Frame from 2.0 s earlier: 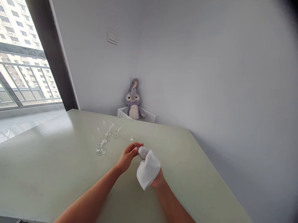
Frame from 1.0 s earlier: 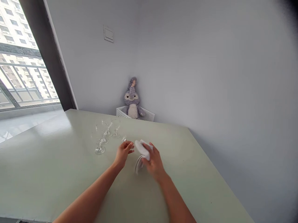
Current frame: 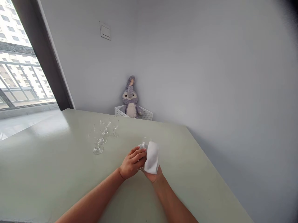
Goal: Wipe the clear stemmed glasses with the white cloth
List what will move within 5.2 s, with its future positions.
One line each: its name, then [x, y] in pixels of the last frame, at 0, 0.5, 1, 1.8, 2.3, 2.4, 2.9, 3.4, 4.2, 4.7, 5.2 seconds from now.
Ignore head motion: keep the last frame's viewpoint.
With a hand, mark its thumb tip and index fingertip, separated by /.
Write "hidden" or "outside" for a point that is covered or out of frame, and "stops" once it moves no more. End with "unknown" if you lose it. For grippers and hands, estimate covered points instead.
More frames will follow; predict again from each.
white cloth: [152, 157] [153, 148] [168, 138] [183, 147] [190, 156] [189, 156] [181, 160] [168, 170] [149, 151] [142, 157] [146, 155]
clear stemmed glass: [143, 151] [161, 141] [174, 135] [176, 135] stops
clear stemmed glass: [114, 127] [114, 127] [114, 127] [114, 127] [114, 127] [114, 127] [127, 131] [143, 145] [133, 143] [134, 143] [139, 150]
left hand: [142, 158]/[149, 160] [136, 153]/[143, 150] [134, 150]/[134, 144] [126, 145]/[123, 140] [109, 132]/[113, 133] [109, 131]/[112, 131] [121, 131]/[123, 132] [136, 141]/[136, 140] [131, 141]/[132, 140] [133, 142]/[134, 141] [140, 146]/[143, 147]
right hand: [150, 153]/[145, 151] [155, 146]/[154, 146] [171, 136]/[172, 136] [182, 147]/[185, 146] [196, 155]/[195, 152] [196, 155]/[196, 152] [186, 160]/[186, 155] [167, 164]/[167, 166] [151, 147]/[149, 151] [145, 150]/[142, 147] [141, 164]/[141, 163]

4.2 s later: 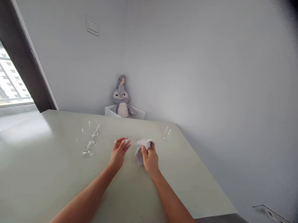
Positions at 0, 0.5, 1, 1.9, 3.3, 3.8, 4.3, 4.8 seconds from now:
white cloth: [142, 151] [135, 157] [139, 154] [137, 163] [162, 142] [139, 148] [133, 142] [128, 155]
clear stemmed glass: [126, 143] [127, 143] [133, 149] [132, 147] [136, 145] [136, 149] [126, 143] [123, 145]
left hand: [124, 141]/[125, 140] [126, 143]/[126, 141] [132, 146]/[135, 147] [134, 148]/[139, 144] [131, 150]/[132, 151] [137, 154]/[136, 152] [128, 147]/[131, 141] [128, 144]/[128, 142]
right hand: [143, 146]/[142, 150] [138, 149]/[135, 147] [134, 163]/[134, 162] [141, 155]/[138, 157] [164, 152]/[159, 141] [139, 142]/[138, 145] [131, 148]/[128, 146] [127, 154]/[126, 159]

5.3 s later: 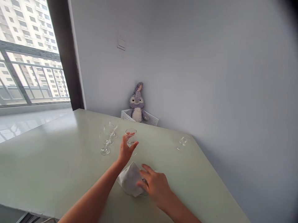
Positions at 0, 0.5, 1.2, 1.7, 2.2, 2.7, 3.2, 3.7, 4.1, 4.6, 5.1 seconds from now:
white cloth: [131, 180] [141, 183] [141, 183] [141, 183] [141, 183] [131, 177] [149, 164] [140, 160] [145, 171] [144, 164] [144, 162]
clear stemmed glass: [131, 139] [152, 148] [175, 142] [178, 142] stops
clear stemmed glass: [104, 143] [104, 143] [104, 143] [104, 143] [104, 143] [104, 143] [109, 143] [138, 148] [142, 150] [143, 150] [140, 153]
left hand: [137, 141]/[133, 135] [150, 157]/[145, 142] [145, 157]/[144, 146] [144, 160]/[144, 148] [114, 145]/[110, 141] [98, 148]/[102, 148] [108, 142]/[109, 143] [140, 147]/[142, 146] [143, 151]/[145, 144] [143, 153]/[146, 146] [141, 151]/[144, 148]
right hand: [140, 179]/[139, 173] [150, 153]/[148, 154] [171, 142]/[171, 141] [175, 147]/[175, 145] [164, 164]/[161, 161] [136, 185]/[134, 182] [155, 158]/[155, 166] [136, 163]/[135, 164] [152, 153]/[148, 158] [151, 155]/[145, 159] [141, 163]/[140, 167]

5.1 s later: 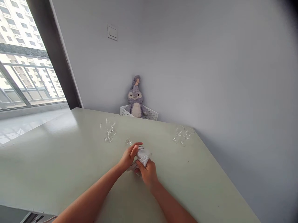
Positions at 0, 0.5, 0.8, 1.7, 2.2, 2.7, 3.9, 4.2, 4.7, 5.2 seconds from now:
white cloth: [142, 158] [138, 162] [147, 152] [144, 159] [156, 149] [153, 150] [130, 166] [127, 175] stops
clear stemmed glass: [137, 149] [136, 147] [130, 141] [134, 152] [145, 147] [145, 154] [125, 141] [129, 140] [167, 152] [188, 144]
left hand: [138, 147]/[142, 144] [136, 145]/[139, 142] [124, 137]/[127, 134] [136, 152]/[141, 152] [137, 150]/[140, 145] [144, 156]/[143, 157] [130, 142]/[134, 139] [131, 143]/[135, 142] [145, 158]/[147, 153] [147, 161]/[149, 161]
right hand: [138, 159]/[138, 163] [138, 160]/[138, 165] [148, 156]/[145, 156] [149, 151]/[146, 151] [153, 153]/[157, 145] [155, 152]/[153, 145] [132, 167]/[130, 163] [140, 157]/[142, 148] [162, 151]/[163, 149] [184, 145]/[186, 144]

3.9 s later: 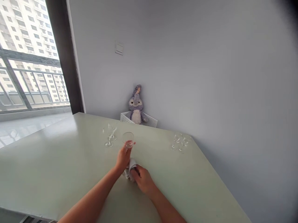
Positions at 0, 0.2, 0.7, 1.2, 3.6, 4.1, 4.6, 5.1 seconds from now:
white cloth: [132, 170] [129, 178] [129, 178] [129, 178] hidden [127, 180] [129, 184] [128, 179]
clear stemmed glass: [129, 144] [131, 144] [166, 157] [186, 150] stops
left hand: [132, 147]/[135, 144] [133, 148]/[136, 146] [146, 163]/[148, 159] [147, 166]/[149, 166] unknown
right hand: [133, 171]/[132, 168] [141, 162]/[143, 153] [162, 156]/[163, 155] [183, 152]/[186, 151] [190, 158]/[191, 157] [142, 168]/[139, 166] [134, 164]/[135, 174] [130, 187]/[130, 188]

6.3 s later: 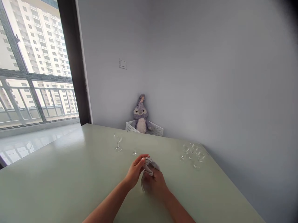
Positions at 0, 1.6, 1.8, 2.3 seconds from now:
white cloth: [149, 172] hidden [143, 176] [146, 173]
clear stemmed glass: [142, 159] [143, 162] [142, 165] [144, 166]

